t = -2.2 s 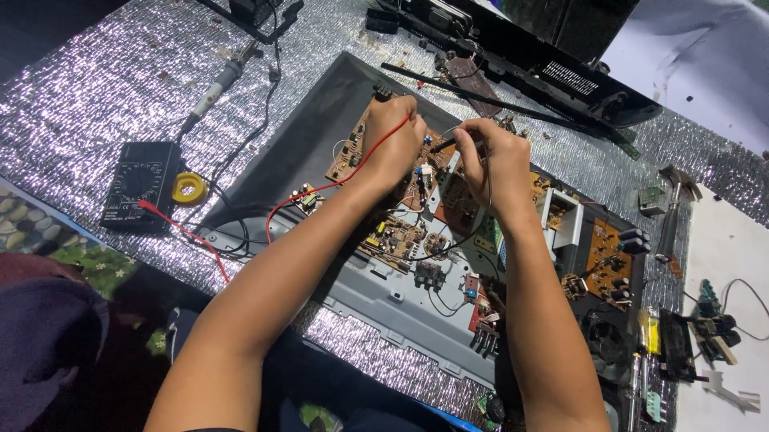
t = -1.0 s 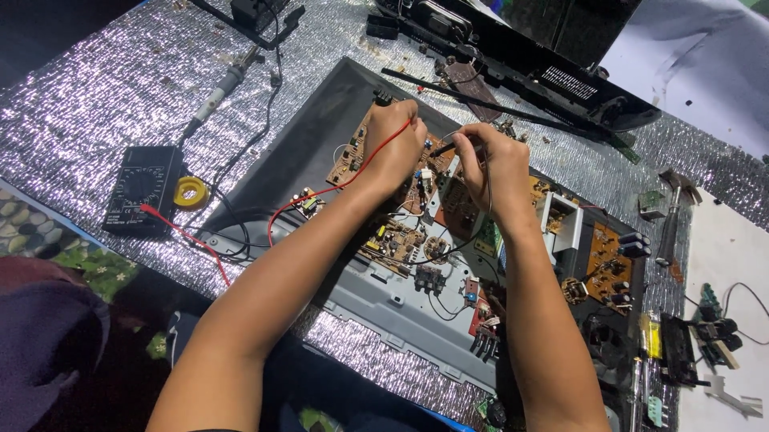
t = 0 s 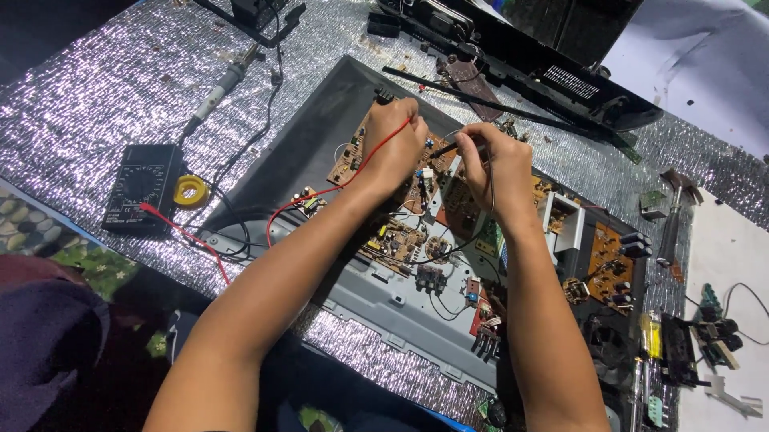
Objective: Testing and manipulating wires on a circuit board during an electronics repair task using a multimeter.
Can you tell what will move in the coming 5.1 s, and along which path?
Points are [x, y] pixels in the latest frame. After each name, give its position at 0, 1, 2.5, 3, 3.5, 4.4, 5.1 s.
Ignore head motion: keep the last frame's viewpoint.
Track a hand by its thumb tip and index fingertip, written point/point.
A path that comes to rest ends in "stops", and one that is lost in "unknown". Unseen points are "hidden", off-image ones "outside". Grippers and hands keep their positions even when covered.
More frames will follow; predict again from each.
red multimeter probe: [413, 119] [404, 122] [395, 133] stops
black multimeter probe: [451, 148] [448, 148] [445, 159] [438, 155] stops
left hand: [413, 119]/[409, 137] [407, 125]/[402, 139] [401, 137]/[395, 154] stops
right hand: [458, 136]/[457, 139] [459, 135]/[457, 138] [452, 148]/[448, 149] [444, 142]/[442, 144] [446, 148]/[443, 148] [445, 134]/[444, 138] [439, 138]/[438, 140]

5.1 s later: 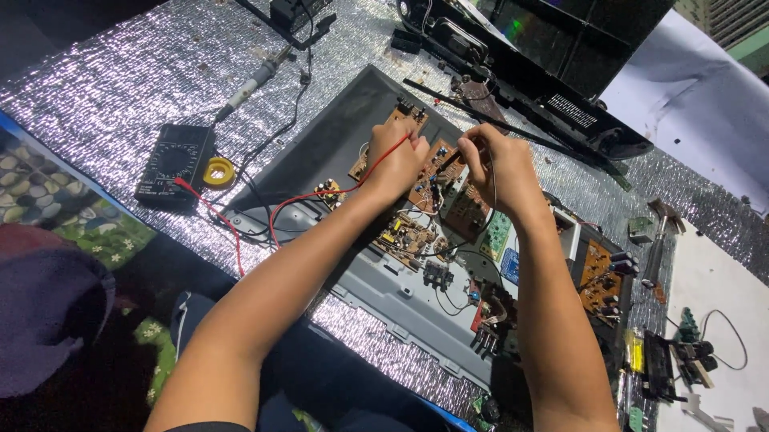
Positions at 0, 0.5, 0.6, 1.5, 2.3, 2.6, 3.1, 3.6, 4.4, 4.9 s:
red multimeter probe: [412, 137] [413, 139] [412, 139] [418, 142] [405, 147] [405, 150] [403, 153] [404, 155] [399, 177] [408, 181]
black multimeter probe: [457, 156] [453, 155] [452, 155] [453, 155] [446, 157] [442, 161] [441, 164] [445, 168] [454, 202] [463, 205]
left hand: [419, 141]/[412, 155] [418, 141]/[412, 155] [417, 140]/[411, 155] [421, 141]/[415, 156] [410, 145]/[404, 160] [411, 145]/[403, 161] [411, 149]/[403, 168] [410, 149]/[400, 165] [403, 165]/[396, 185] [415, 169]/[411, 189]
right hand: [461, 143]/[459, 146] [458, 140]/[457, 144] [456, 139]/[455, 143] [457, 141]/[456, 144] [454, 142]/[453, 146] [451, 147]/[448, 152] [448, 150]/[447, 153] [452, 156]/[450, 155] [459, 193]/[456, 190] [466, 196]/[462, 192]

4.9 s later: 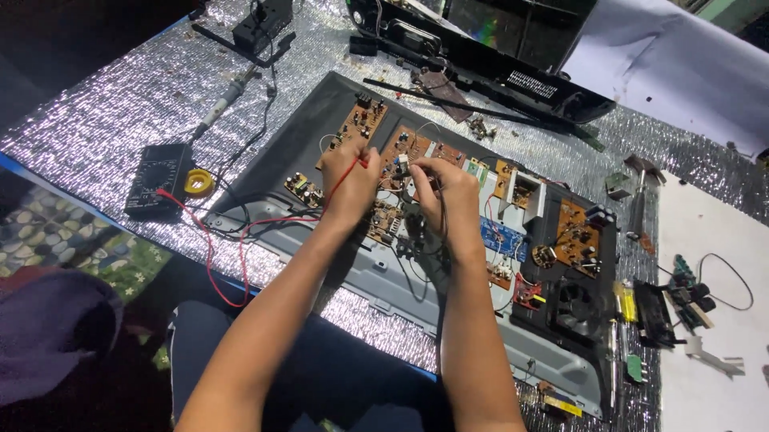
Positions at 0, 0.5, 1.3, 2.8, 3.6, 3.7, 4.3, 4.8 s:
red multimeter probe: [364, 163] [368, 167] [368, 169] [364, 162] [364, 162] [364, 163] [377, 155] [384, 147]
left hand: [369, 151]/[368, 169] [374, 156]/[372, 173] [372, 157]/[373, 174] [366, 154]/[363, 169] [368, 152]/[366, 169] [368, 152]/[367, 169] [383, 147]/[380, 163] [388, 144]/[385, 158]

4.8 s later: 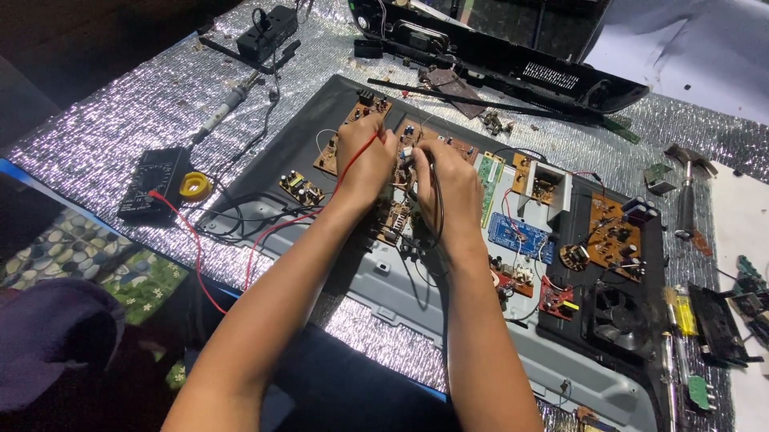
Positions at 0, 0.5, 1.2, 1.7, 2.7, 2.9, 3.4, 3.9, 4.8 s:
red multimeter probe: [382, 137] [383, 139] [380, 143] [379, 141] [384, 159] [385, 161] [382, 161] [380, 178] [405, 188]
black multimeter probe: [411, 160] [410, 159] [409, 159] [407, 160] [430, 154] [436, 158] [432, 165] stops
left hand: [387, 133]/[383, 149] [385, 135]/[383, 150] [383, 136]/[382, 153] [381, 137]/[380, 155] [394, 146]/[391, 166] [394, 146]/[391, 167] [393, 146]/[391, 168] [395, 153]/[388, 181] [417, 163]/[408, 180]
right hand: [418, 149]/[416, 153] [414, 150]/[414, 154] [415, 152]/[415, 154] [409, 154]/[410, 156] [445, 139]/[440, 146] [451, 141]/[447, 149] [443, 149]/[441, 154] stops

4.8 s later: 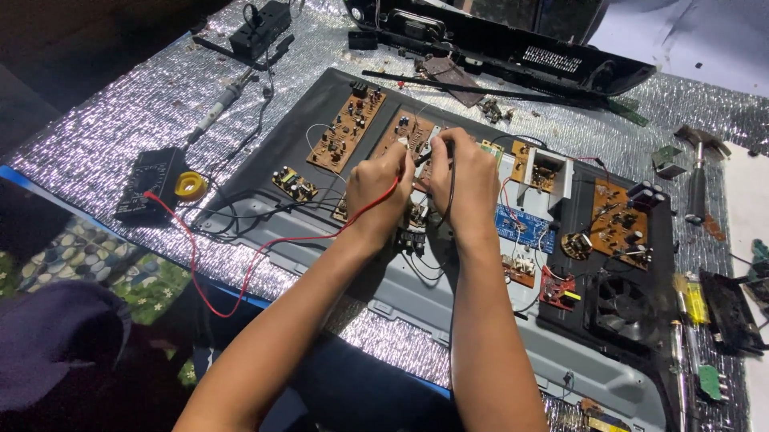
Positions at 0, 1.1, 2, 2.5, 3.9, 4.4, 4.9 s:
red multimeter probe: [398, 180] [365, 151] [312, 203] [280, 262] [234, 248] [228, 245] [306, 199]
black multimeter probe: [427, 155] [431, 153] [419, 149] [400, 155] [472, 182] [458, 213] [454, 157]
left hand: [409, 154]/[400, 172] [377, 122]/[374, 155] [318, 175]/[315, 207] [278, 233]/[285, 264] [218, 222]/[228, 256] [213, 219]/[219, 256] [309, 170]/[308, 200]
right hand: [438, 137]/[435, 144] [443, 137]/[438, 144] [449, 118]/[435, 135] [429, 120]/[418, 140] [481, 207]/[489, 198] [467, 242]/[475, 229] [465, 162]/[467, 161]

